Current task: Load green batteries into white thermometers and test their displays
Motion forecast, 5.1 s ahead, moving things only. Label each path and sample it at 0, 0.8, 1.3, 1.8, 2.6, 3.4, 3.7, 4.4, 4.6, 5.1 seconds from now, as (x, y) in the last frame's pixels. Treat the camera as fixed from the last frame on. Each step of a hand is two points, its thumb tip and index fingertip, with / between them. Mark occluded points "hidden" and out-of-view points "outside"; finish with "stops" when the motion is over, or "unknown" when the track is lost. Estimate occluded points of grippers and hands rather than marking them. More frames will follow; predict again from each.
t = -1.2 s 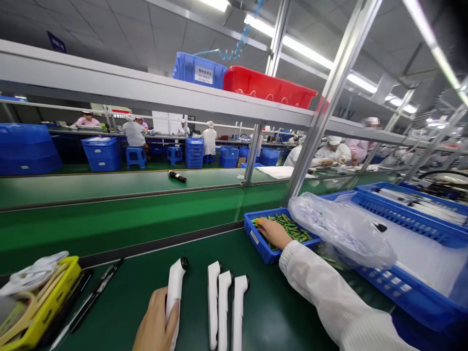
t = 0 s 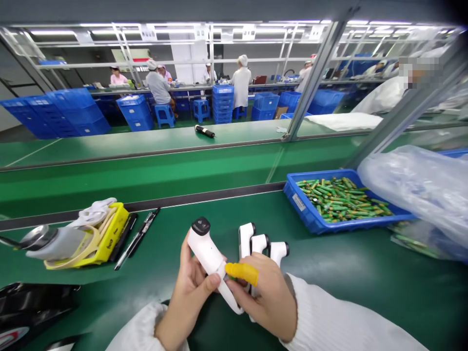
white thermometer: (214, 263) (202, 253) (209, 260) (181, 229) (166, 233) stops
white thermometer: (245, 248) (245, 248) (245, 248) (245, 248) (234, 249) (211, 256) (216, 264) (206, 256) (203, 257) (213, 259)
pair of green batteries: (229, 275) (222, 268) (229, 282) (203, 268) (166, 248) stops
pair of green batteries: hidden hidden hidden hidden hidden (243, 277) (236, 278) (231, 277) (226, 279) (222, 288)
left hand: (218, 272)/(196, 232) (207, 261)/(190, 236) (213, 272)/(202, 242) (182, 239)/(176, 217) (246, 286)/(247, 285) (206, 253)/(211, 236) (217, 271)/(201, 236) (208, 261)/(191, 233) (204, 264)/(188, 235) (208, 259)/(203, 229)
right hand: (230, 278)/(235, 287) (232, 280)/(223, 286) (221, 304)/(223, 279) (306, 192)/(304, 183) (336, 179)/(331, 183) (239, 270)/(236, 266) (232, 284)/(231, 282) (242, 282)/(232, 289) (231, 289)/(232, 283) (229, 281)/(236, 273)

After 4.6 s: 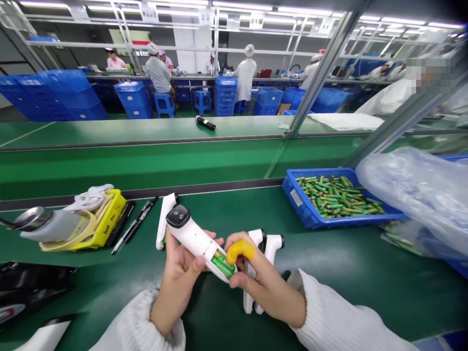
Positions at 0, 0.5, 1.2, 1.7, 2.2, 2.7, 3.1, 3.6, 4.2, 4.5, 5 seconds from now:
white thermometer: (200, 244) (211, 247) (185, 218) (179, 231) stops
white thermometer: (251, 268) (251, 268) (251, 268) (242, 255) (223, 251) (218, 252) (212, 254) (221, 251) (222, 248) (215, 245) (217, 246)
pair of green batteries: (223, 265) (218, 273) (193, 257) (177, 247) stops
pair of green batteries: hidden hidden hidden hidden (253, 254) (238, 269) (231, 269) (235, 267) (239, 263) (228, 260) (219, 267)
left hand: (202, 249)/(186, 222) (206, 245)/(201, 218) (195, 233)/(188, 206) (237, 268)/(233, 271) (220, 255)/(227, 246) (221, 260)/(218, 237) (217, 265)/(202, 228) (222, 258)/(208, 228) (220, 257)/(202, 224) (218, 254)/(199, 226) (213, 246)/(206, 220)
right hand: (227, 274)/(228, 268) (225, 267)/(233, 260) (303, 191)/(300, 190) (319, 178)/(315, 176) (249, 244)/(251, 238) (234, 264)/(236, 269) (230, 275)/(230, 276) (230, 270)/(222, 262) (253, 251)/(240, 264) (233, 279)/(226, 273) (237, 253)/(234, 245)

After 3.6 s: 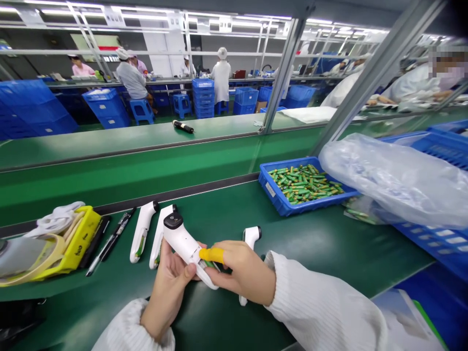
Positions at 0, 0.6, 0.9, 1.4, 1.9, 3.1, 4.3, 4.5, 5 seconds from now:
white thermometer: (189, 251) (188, 248) (179, 246) (184, 247) (177, 232) (156, 260) stops
white thermometer: (248, 258) (248, 258) (248, 258) (248, 258) (248, 258) (201, 258) (194, 258) (191, 254) (188, 251)
pair of green batteries: (211, 264) (208, 260) (200, 259) (196, 268) hidden (172, 254) hidden hidden hidden
pair of green batteries: hidden hidden hidden hidden hidden hidden (272, 187) (245, 234) (217, 274)
left hand: (196, 258)/(184, 231) (193, 257)/(178, 228) (191, 255)/(174, 231) (188, 248)/(183, 224) (180, 243)/(175, 218) (198, 263)/(207, 249) (201, 261)/(191, 229) (201, 263)/(185, 227) (200, 261)/(178, 222)
right hand: (206, 268)/(199, 262) (221, 246)/(212, 260) (205, 276)/(200, 272) (212, 251)/(210, 244) (278, 186)/(277, 177) (278, 183)/(282, 183) (269, 179)/(265, 177) (235, 225)/(244, 213) (205, 265)/(204, 266)

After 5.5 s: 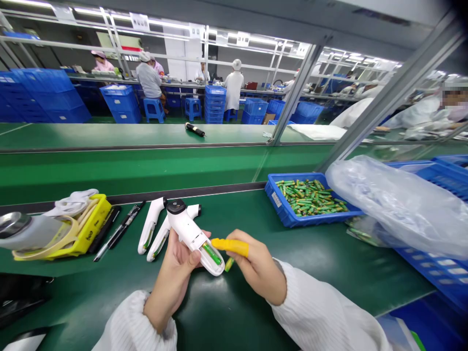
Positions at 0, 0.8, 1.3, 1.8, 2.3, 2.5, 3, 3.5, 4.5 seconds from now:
white thermometer: (160, 237) (160, 237) (160, 237) (171, 221) (199, 236) (196, 243) (188, 247) (196, 249) (200, 248)
white thermometer: (190, 214) (190, 214) (190, 214) (190, 214) (211, 244) (223, 241) (227, 244) stops
white thermometer: (195, 238) (192, 240) (202, 247) (241, 207) stops
pair of green batteries: (159, 247) (159, 247) (159, 247) (174, 252) (188, 257) (194, 259) hidden hidden hidden
pair of green batteries: (220, 258) (214, 254) (215, 266) (246, 219) stops
left hand: (201, 246)/(190, 219) (208, 253)/(184, 227) (213, 264)/(202, 231) (184, 231)/(180, 224) (203, 245)/(210, 240) (199, 240)/(194, 223) (198, 236)/(196, 220) (202, 241)/(205, 239) (205, 253)/(184, 219)
right hand: (227, 250)/(214, 254) (220, 264)/(222, 256) (212, 281)/(208, 263) (246, 220)/(254, 224) (209, 251)/(204, 241) (217, 240)/(218, 234) (223, 236)/(217, 241) (222, 242)/(217, 246) (226, 248)/(214, 235)

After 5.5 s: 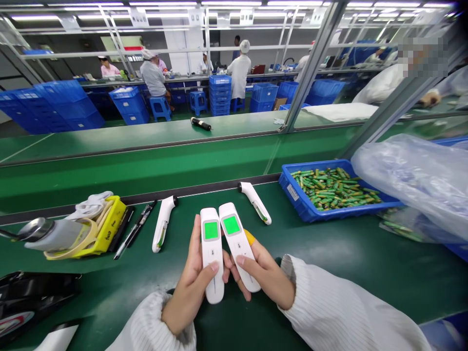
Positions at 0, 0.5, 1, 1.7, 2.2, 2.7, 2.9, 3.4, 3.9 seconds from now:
white thermometer: (212, 254) (206, 253) (201, 252) (202, 257) (208, 259) (210, 259) stops
white thermometer: (239, 247) (237, 244) (223, 251) (223, 254) (230, 257) (231, 258) (236, 255) stops
left hand: (214, 254)/(195, 221) (208, 248)/(191, 218) (219, 256)/(183, 219) (219, 257)/(186, 222) (225, 260)/(194, 222) (226, 262)/(196, 222) (213, 252)/(196, 222) (211, 252)/(196, 222) (209, 256)/(194, 222)
right hand: (235, 254)/(227, 240) (237, 252)/(225, 236) (223, 269)/(223, 278) (217, 282)/(219, 292) (212, 298)/(201, 272) (210, 295)/(201, 272) (215, 289)/(208, 270) stops

